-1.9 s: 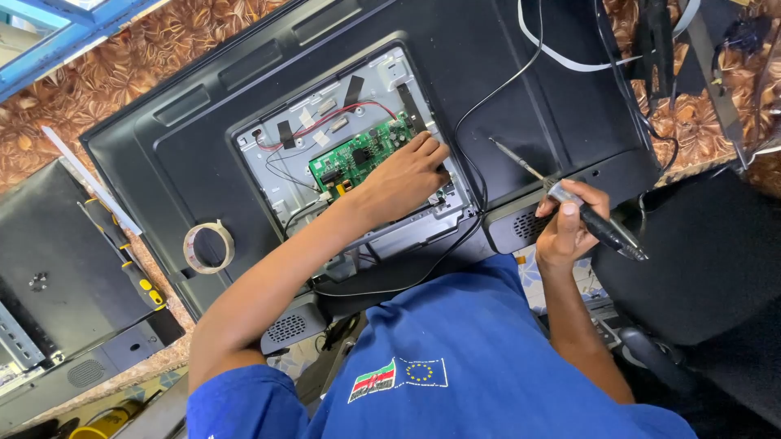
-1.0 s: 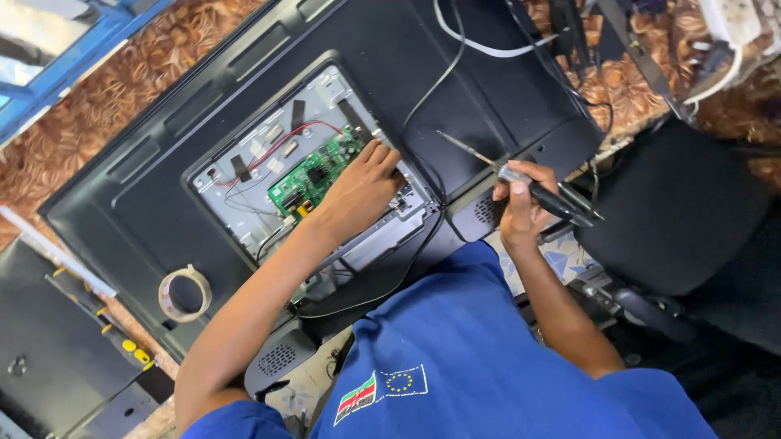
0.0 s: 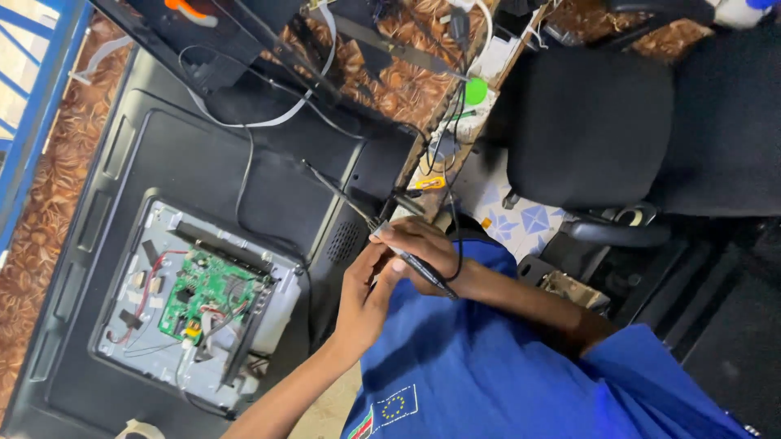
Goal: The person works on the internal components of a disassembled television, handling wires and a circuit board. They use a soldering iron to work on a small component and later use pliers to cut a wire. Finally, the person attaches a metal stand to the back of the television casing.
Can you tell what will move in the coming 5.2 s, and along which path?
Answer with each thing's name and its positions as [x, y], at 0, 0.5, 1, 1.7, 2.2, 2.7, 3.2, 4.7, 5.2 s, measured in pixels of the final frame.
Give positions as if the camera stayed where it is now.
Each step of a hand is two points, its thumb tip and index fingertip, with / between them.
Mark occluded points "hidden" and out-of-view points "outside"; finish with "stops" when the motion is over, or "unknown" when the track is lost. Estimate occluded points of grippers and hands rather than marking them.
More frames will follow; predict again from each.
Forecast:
soldering iron with black handle: [383, 233] [464, 191] [500, 189] [485, 186] [478, 171] stops
thin piece of solder wire: hidden hidden hidden hidden [475, 82] [442, 116] stops
left hand: [395, 257]/[412, 243] [503, 182]/[508, 176] [513, 197]/[519, 194] [496, 196]/[504, 195] [492, 177]/[501, 183] [493, 176]/[497, 182] [493, 177]/[496, 182] [483, 176]/[489, 180] [480, 177]/[490, 180]
right hand: [387, 254]/[381, 227] [489, 217]/[475, 189] [530, 47]/[532, 39] [512, 39]/[515, 35] [498, 81]/[482, 78] [449, 119]/[447, 117] [449, 110]/[449, 110] stops

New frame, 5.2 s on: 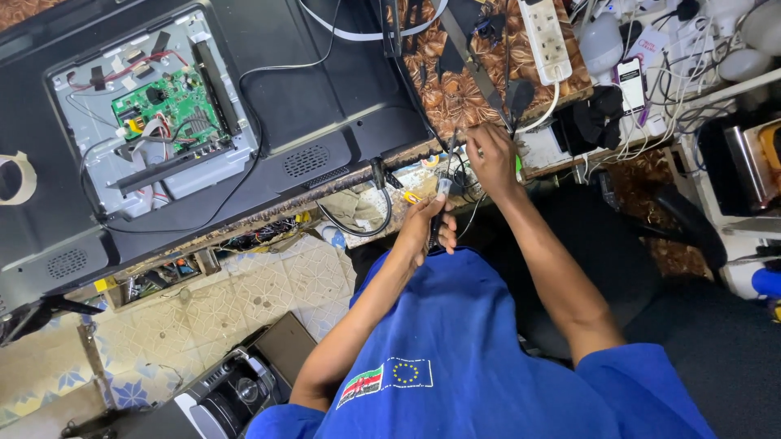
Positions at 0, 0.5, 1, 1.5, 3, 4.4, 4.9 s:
soldering iron with black handle: [443, 189] [443, 190] [447, 192] [447, 194] [444, 197] [462, 194] [462, 190]
thin piece of solder wire: [465, 130] [481, 134] [483, 143] [492, 131] [478, 154] [507, 161] [508, 158]
left hand: [445, 194]/[451, 206] [445, 198]/[450, 207] [450, 202]/[450, 209] [452, 205]/[451, 211] [447, 209]/[445, 211] [467, 203]/[463, 201] [468, 200]/[462, 198]
right hand: [470, 136]/[467, 137] [489, 133]/[488, 134] [491, 136]/[490, 144] [495, 131]/[497, 128] [500, 139]/[504, 138] [518, 158]/[523, 157] [513, 157]/[517, 154]

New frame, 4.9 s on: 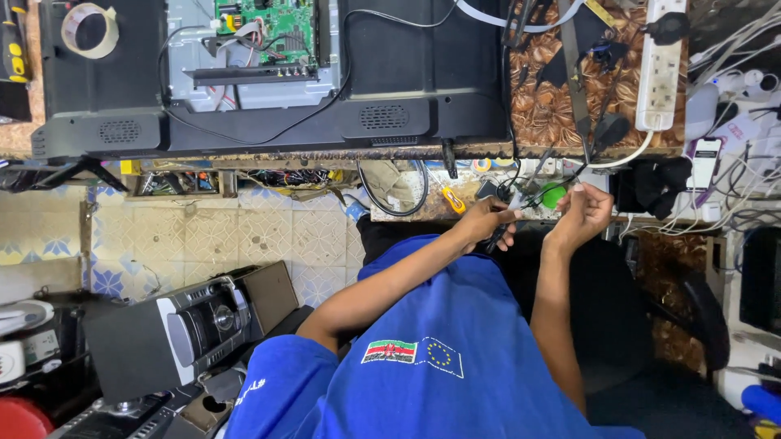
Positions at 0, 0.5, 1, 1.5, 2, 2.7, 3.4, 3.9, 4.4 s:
thin piece of solder wire: [574, 187] [568, 164] [561, 148] [555, 147] stops
left hand: [521, 212]/[512, 209] [524, 213]/[513, 210] [519, 212]/[507, 209] [517, 210]/[507, 209] [517, 207]/[509, 210] [513, 203]/[510, 210] [502, 195]/[509, 209] [505, 202]/[505, 210] [508, 209]/[504, 211]
right hand: [580, 187]/[585, 186] [572, 171]/[575, 165] [563, 153]/[564, 147] [559, 154]/[559, 146] [553, 155]/[553, 147] [555, 155]/[555, 149] [561, 155]/[560, 147] [555, 158]/[555, 151] [552, 157]/[551, 151]

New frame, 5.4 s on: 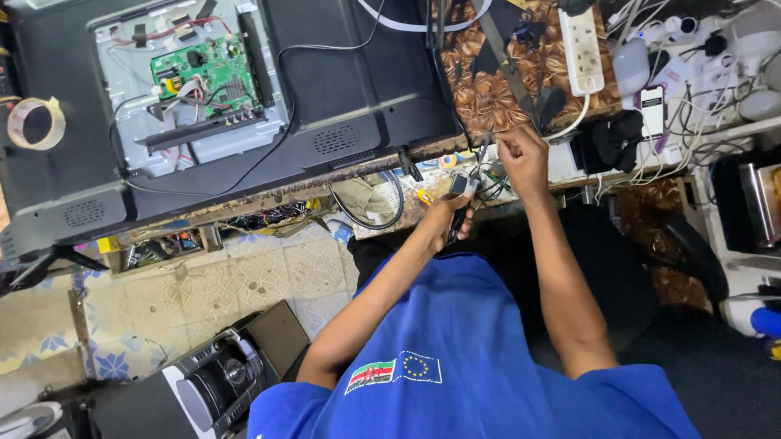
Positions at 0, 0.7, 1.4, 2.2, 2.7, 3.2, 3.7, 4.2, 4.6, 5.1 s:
left hand: [470, 193]/[469, 196] [461, 191]/[469, 199] [465, 183]/[473, 196] [452, 183]/[468, 195] [451, 182]/[466, 192] [453, 182]/[466, 194] [456, 184]/[464, 194] [464, 188]/[466, 197] [470, 189]/[467, 195] [475, 194]/[468, 197]

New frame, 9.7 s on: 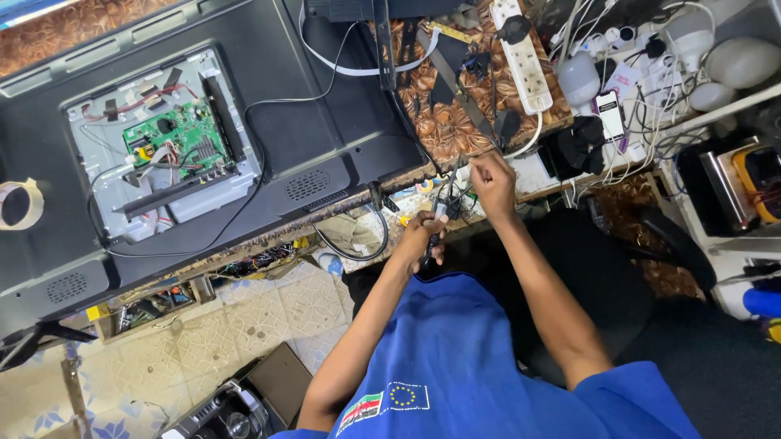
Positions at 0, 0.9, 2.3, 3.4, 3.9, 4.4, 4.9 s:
left hand: [447, 216]/[443, 218] [441, 213]/[441, 219] [447, 221]/[447, 225] [442, 226]/[452, 229] [444, 228]/[445, 232] [445, 232]/[441, 230] [442, 229]/[430, 228]

